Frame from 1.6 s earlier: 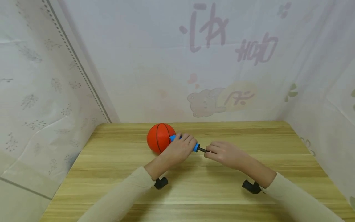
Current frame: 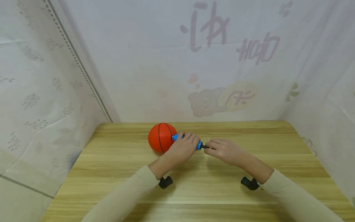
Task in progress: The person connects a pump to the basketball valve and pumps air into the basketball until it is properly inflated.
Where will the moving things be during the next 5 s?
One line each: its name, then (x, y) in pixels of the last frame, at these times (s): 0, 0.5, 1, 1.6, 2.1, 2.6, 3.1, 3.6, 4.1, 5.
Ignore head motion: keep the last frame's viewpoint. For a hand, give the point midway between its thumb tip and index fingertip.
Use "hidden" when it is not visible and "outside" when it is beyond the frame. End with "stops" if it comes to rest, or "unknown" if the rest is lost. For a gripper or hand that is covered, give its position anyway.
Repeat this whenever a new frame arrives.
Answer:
small orange basketball: (163, 138) (166, 137) (168, 139) (171, 138) (172, 139) stops
blue hand pump with black handle: (189, 142) (197, 141) (199, 139) (201, 141) (202, 144) (203, 142) (203, 140) (204, 141) (205, 142) (208, 142)
left hand: (193, 145) (185, 135) (173, 137) (176, 138) stops
right hand: (203, 152) (212, 148) (214, 144) (212, 148) (209, 147) (187, 141) (185, 143) (188, 144) (189, 144) (191, 145)

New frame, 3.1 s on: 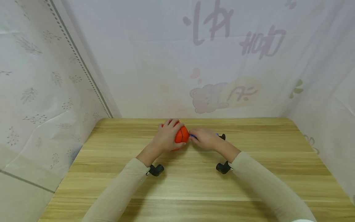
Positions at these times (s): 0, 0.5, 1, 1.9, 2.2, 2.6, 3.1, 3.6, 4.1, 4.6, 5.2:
blue hand pump with black handle: (204, 137) (206, 137) (207, 138) (210, 139) (210, 139) (210, 139) (211, 140) (236, 137) (237, 139) (230, 142) hidden
right hand: (186, 139) (189, 140) (190, 141) (192, 142) (193, 142) (194, 143) (195, 144) (219, 139) (220, 137) (214, 142) unknown

